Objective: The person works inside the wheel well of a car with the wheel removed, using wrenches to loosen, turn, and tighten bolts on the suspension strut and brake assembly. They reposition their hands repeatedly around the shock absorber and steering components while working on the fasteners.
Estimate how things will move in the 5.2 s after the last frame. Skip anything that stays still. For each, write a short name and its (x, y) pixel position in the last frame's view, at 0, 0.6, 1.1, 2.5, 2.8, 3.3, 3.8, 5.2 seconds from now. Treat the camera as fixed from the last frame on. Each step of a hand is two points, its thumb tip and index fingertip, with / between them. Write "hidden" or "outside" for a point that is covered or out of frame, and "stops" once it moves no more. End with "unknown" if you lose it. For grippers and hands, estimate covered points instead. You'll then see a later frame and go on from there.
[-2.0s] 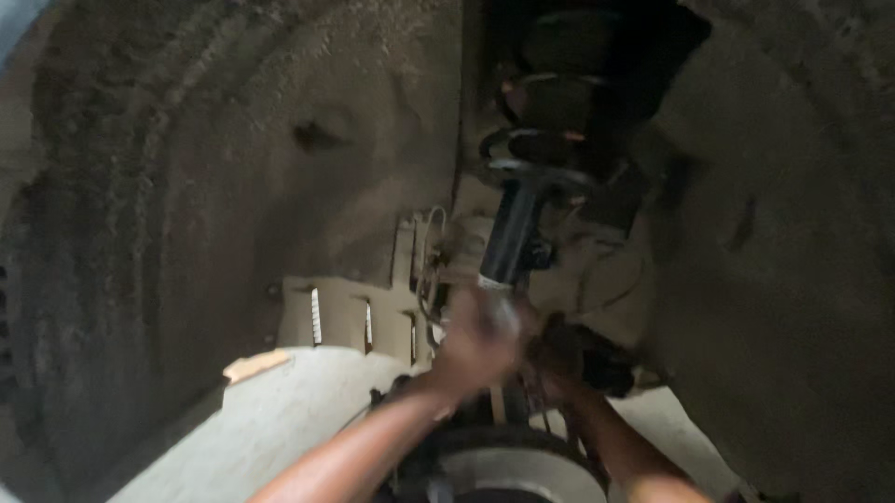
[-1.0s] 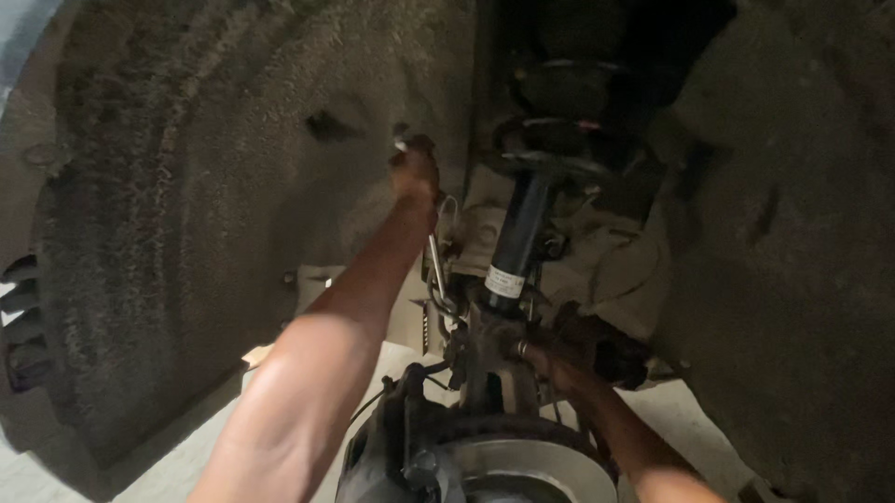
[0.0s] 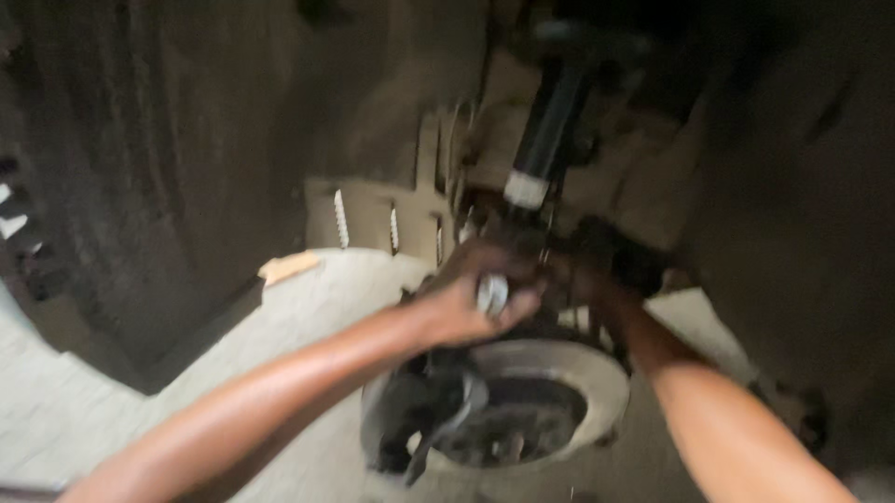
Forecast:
long silver offset ring wrench: (484, 277) (463, 133) (500, 272) (469, 144) (449, 124) (500, 172) (511, 243) (476, 138)
left hand: (526, 291)/(526, 275) (485, 42)/(466, 58) (543, 256)/(514, 213) (514, 62)/(507, 60) (458, 14)/(451, 32) (551, 147)/(536, 131) (540, 237)/(528, 212) (489, 34)/(502, 48)
right hand: (536, 252)/(538, 261) (533, 256)/(523, 255) (541, 255)/(533, 255) (524, 255)/(516, 247) (531, 254)/(521, 253) (531, 253)/(527, 247) (539, 253)/(531, 257) (529, 248)/(525, 248)

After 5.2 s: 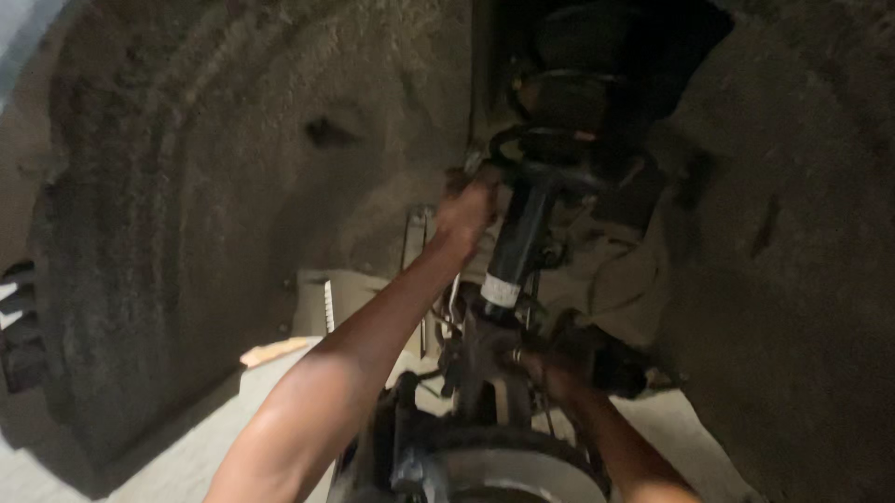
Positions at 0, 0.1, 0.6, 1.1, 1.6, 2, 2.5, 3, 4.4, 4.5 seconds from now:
long silver offset ring wrench: (463, 245) (462, 244) (485, 386) (431, 253) (427, 240) (477, 246) (506, 407) (509, 401) (452, 391) (450, 392)
slim dark steel wrench: (545, 398) (546, 402) (546, 403) (546, 404) (543, 398) (542, 398) hidden hidden (579, 423) (578, 433)
strut and brake disc assembly: (492, 377) (492, 377) (492, 377) (492, 377) (492, 377) (492, 377) (492, 377) (492, 377) (476, 378) (474, 381)
left hand: (473, 163)/(486, 171) (485, 174)/(494, 183) (518, 412)/(515, 388) (458, 199)/(435, 191) (426, 159)/(430, 166) (522, 208)/(501, 214) (546, 440)/(556, 411) (507, 444)/(521, 365) (467, 332)/(458, 304) (461, 336)/(452, 309)
right hand: (512, 347)/(510, 345) (512, 349)/(506, 350) (518, 347)/(510, 348) (512, 349)/(505, 350) (510, 349)/(503, 345) (508, 350)/(505, 351) (515, 346)/(511, 351) (521, 350)/(519, 360) (574, 380)/(567, 379) (573, 388)/(565, 388)

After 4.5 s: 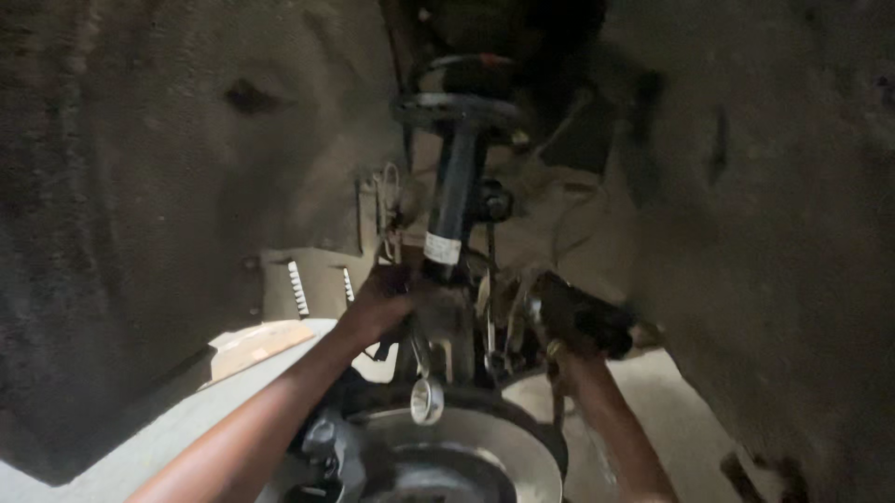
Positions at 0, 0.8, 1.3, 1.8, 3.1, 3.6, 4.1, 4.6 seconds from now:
long silver offset ring wrench: (420, 356) (363, 358) (368, 359) (391, 359) hidden hidden (470, 353) (447, 353)
slim dark steel wrench: (557, 388) (487, 371) (448, 368) (475, 375) hidden hidden hidden hidden
strut and brake disc assembly: (442, 342) (408, 330) (406, 333) (425, 335) (460, 330) stops
left hand: (425, 298)/(418, 274) (399, 300)/(395, 281) (399, 302)/(395, 280) (414, 300)/(410, 275) (456, 296)/(440, 255) (469, 278)/(454, 254) (445, 279)/(437, 252) (480, 410)/(496, 373)
right hand: (548, 343)/(543, 345) (470, 320)/(459, 326) (449, 321)/(440, 313) (463, 312)/(458, 315) (405, 286)/(399, 295) (394, 300)/(392, 306) (517, 293)/(508, 298) (500, 307)/(490, 317)

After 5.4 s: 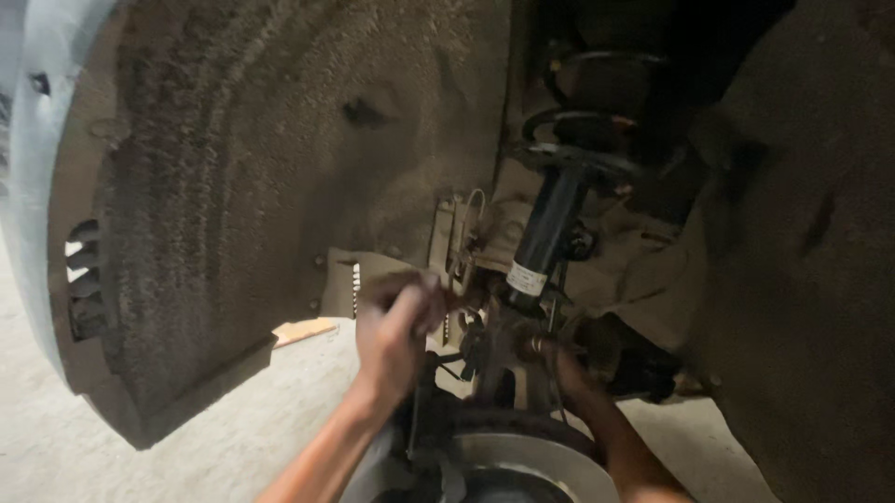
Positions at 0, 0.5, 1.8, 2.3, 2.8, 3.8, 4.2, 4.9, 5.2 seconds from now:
long silver offset ring wrench: (431, 300) (428, 251) (475, 355) (472, 356) (476, 353) (454, 243) (446, 236) (433, 230) (460, 226)
slim dark steel wrench: (558, 384) (559, 383) (557, 379) (552, 319) stops
left hand: (434, 294)/(448, 304) (409, 186)/(403, 217) (515, 373)/(501, 394) (509, 364)/(492, 379) (512, 360)/(502, 366) (463, 168)/(456, 171) (443, 153)/(448, 175) (410, 129)/(421, 142) (448, 129)/(423, 144)

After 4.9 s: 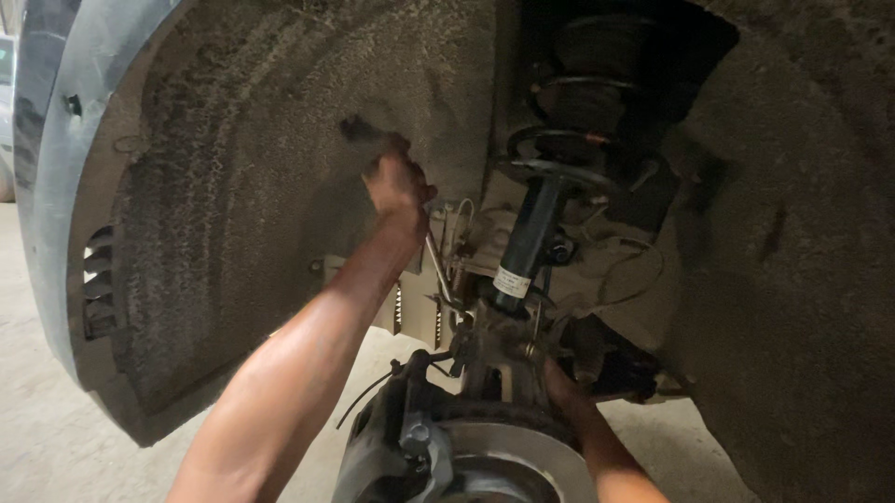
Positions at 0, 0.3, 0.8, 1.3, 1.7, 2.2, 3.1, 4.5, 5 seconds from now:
long silver offset ring wrench: (427, 238) (452, 234) (465, 265) (449, 319) (459, 262) (454, 230) (508, 319) (455, 244) (476, 228)
left hand: (405, 144)/(415, 155) (440, 144)/(417, 157) (491, 231)/(500, 239) (457, 283)/(467, 295) (472, 206)/(477, 229) (449, 143)/(458, 154) (542, 293)/(541, 308) (464, 209)/(460, 203) (498, 186)/(498, 183)
right hand: (531, 341)/(511, 347) (523, 346)/(507, 348) (526, 341)/(505, 355) (546, 341)/(523, 348) (542, 342)/(516, 349) (535, 341)/(507, 350) (550, 342)/(529, 347) (526, 342)/(509, 352) (527, 339)/(508, 341)

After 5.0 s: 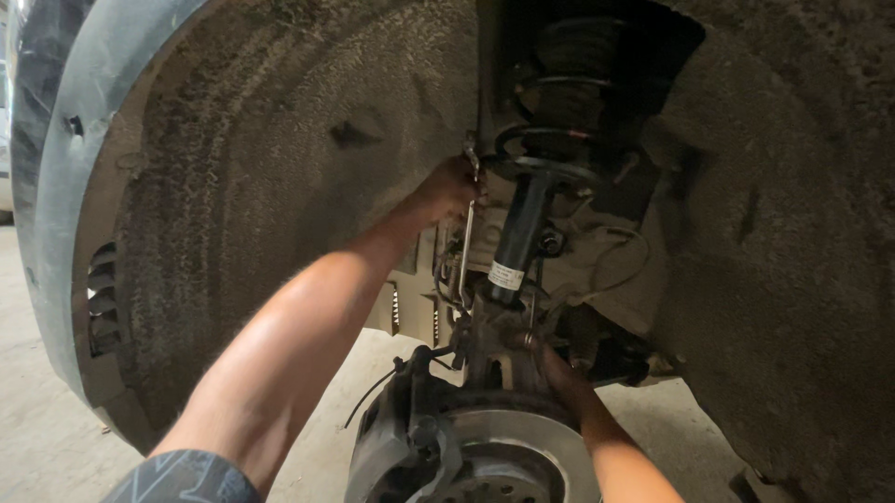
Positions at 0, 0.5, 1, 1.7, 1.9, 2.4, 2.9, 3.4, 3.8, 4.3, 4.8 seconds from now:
long silver offset ring wrench: (468, 226) (480, 234) (469, 330) (468, 279) (455, 246) (505, 254) (513, 365) (501, 327) (505, 338) (462, 255) (503, 275)
left hand: (488, 184)/(487, 181) (510, 158)/(513, 171) (486, 318)/(487, 313) (478, 282)/(471, 244) (482, 209)/(475, 185) (525, 231)/(525, 198) (521, 393)/(528, 357) (519, 321)/(520, 342) (502, 336)/(519, 333) (477, 227)/(472, 184) (515, 262)/(517, 232)

